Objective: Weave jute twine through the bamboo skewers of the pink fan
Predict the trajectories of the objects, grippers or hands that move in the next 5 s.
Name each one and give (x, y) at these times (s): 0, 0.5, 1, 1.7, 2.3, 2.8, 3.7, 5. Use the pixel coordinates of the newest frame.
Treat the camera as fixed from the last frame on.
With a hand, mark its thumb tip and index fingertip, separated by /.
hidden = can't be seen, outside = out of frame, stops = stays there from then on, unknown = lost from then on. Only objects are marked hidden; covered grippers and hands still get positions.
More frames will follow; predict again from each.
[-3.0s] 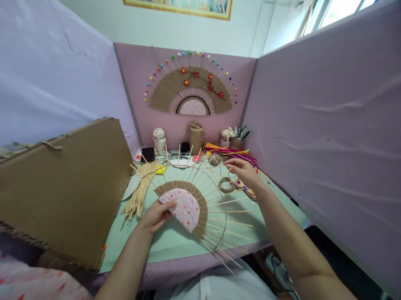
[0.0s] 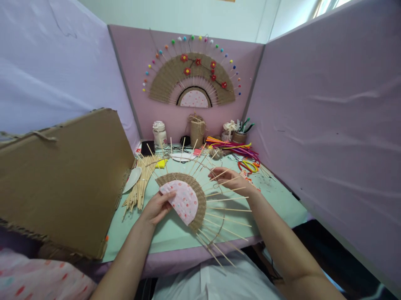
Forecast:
pink fan with bamboo skewers: (189, 197) (190, 195) (193, 207) (179, 208) (177, 210) (178, 211) (186, 199) (191, 181)
coiled length of jute twine: (216, 175) (217, 171) (228, 177) (227, 178) (228, 178) (227, 178) (228, 178) (206, 174)
left hand: (177, 193)/(177, 186) (179, 194)/(178, 185) (183, 210)/(183, 197) (168, 212)/(165, 199) (167, 214)/(164, 202) (167, 215)/(163, 202) (175, 198)/(175, 189) (179, 170)/(174, 168)
right hand: (218, 182)/(212, 171) (214, 171)/(211, 169) (215, 177)/(213, 176) (230, 177)/(226, 177) (232, 170)/(229, 172) (236, 176)/(231, 179) (230, 192)/(225, 190) (205, 175)/(202, 175)

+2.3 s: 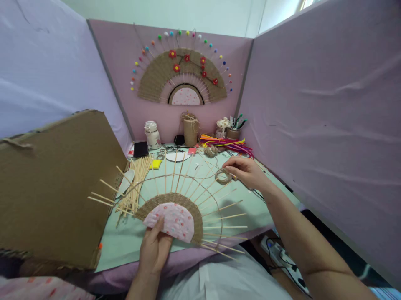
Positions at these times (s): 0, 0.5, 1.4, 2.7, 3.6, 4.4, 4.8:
pink fan with bamboo skewers: (173, 212) (174, 212) (182, 199) (187, 181) hidden (191, 182) (191, 182)
coiled length of jute twine: (222, 176) (222, 176) (223, 176) (201, 173) (198, 175) (215, 179) (213, 181)
left hand: (163, 217)/(159, 204) (163, 218)/(159, 204) (171, 199)/(170, 190) (174, 171)/(169, 169) unknown
right hand: (226, 168)/(223, 169) (230, 174)/(226, 177) (225, 189)/(221, 188) (200, 174)/(197, 175) (199, 176)/(196, 176) (217, 181)/(218, 182) (219, 176)/(217, 175)

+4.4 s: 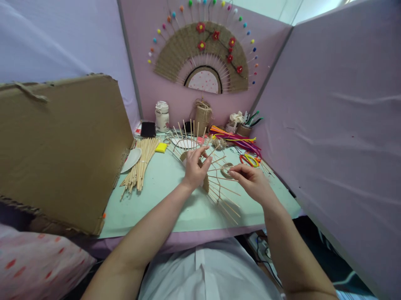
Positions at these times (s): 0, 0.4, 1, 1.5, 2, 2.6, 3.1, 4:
coiled length of jute twine: (227, 170) (228, 171) (229, 172) (232, 171) (233, 171) (234, 176) (233, 176) (219, 178)
left hand: (210, 157)/(209, 148) (211, 157)/(210, 148) (211, 158)/(210, 148) (217, 169)/(209, 147) stops
right hand: (230, 172)/(229, 174) (236, 167)/(233, 166) (231, 186)/(228, 185) (228, 187)/(225, 185) (249, 187)/(244, 180) (255, 193)/(251, 184) (229, 192)/(229, 199) (227, 179)/(220, 172)

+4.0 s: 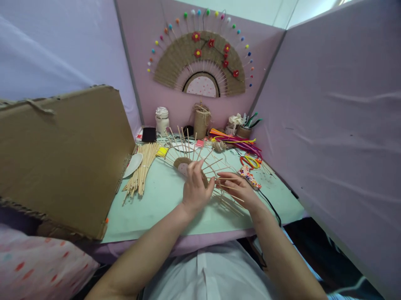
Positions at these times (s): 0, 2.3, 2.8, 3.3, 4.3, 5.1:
coiled length of jute twine: (219, 181) (206, 154) (207, 149) (208, 144) (227, 180) (247, 194)
right hand: (226, 181)/(219, 175) (203, 111)/(206, 109) unknown

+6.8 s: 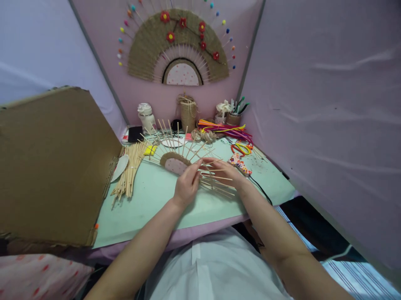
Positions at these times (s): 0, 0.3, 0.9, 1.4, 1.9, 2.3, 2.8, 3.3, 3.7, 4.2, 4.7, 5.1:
pink fan with bamboo skewers: (180, 163) (181, 164) (184, 163) (193, 157) (175, 154) (172, 153) (171, 151) (168, 152) (167, 151) (166, 150) (173, 153) (178, 160)
coiled length of jute twine: (207, 167) (212, 164) (220, 160) (226, 157) (219, 153) (217, 157) (216, 158) (220, 159) (219, 159) (215, 169) stops
left hand: (199, 174)/(203, 161) (188, 169)/(184, 160) unknown
right hand: (213, 162)/(202, 160) (217, 145)/(195, 149) (211, 147)/(199, 144) (225, 144)/(212, 142) (226, 152)/(214, 153) (222, 166)/(219, 160) (224, 169)/(219, 165) (238, 173)/(234, 170) (234, 174)/(231, 171) (219, 184)/(216, 185) (221, 175)/(220, 177) (223, 170)/(225, 172)

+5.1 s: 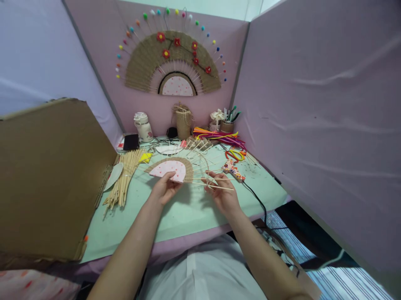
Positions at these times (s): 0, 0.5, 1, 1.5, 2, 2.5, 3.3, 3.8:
coiled length of jute twine: (207, 176) (207, 182) (213, 188) (214, 193) (217, 186) (214, 186) (214, 184) (218, 183)
left hand: (176, 174)/(175, 170) (189, 177)/(195, 175) (190, 188)/(206, 184) (187, 189)/(203, 180) (184, 185)/(201, 179) (187, 189)/(205, 185) (187, 194)/(203, 185) (187, 197)/(205, 185)
right hand: (215, 178)/(217, 179) (212, 179)/(214, 180) (216, 184)/(218, 187) (219, 188)/(221, 189) (238, 193)/(237, 190) (220, 181)/(223, 181) (213, 175)/(216, 174) (221, 173)/(227, 171)

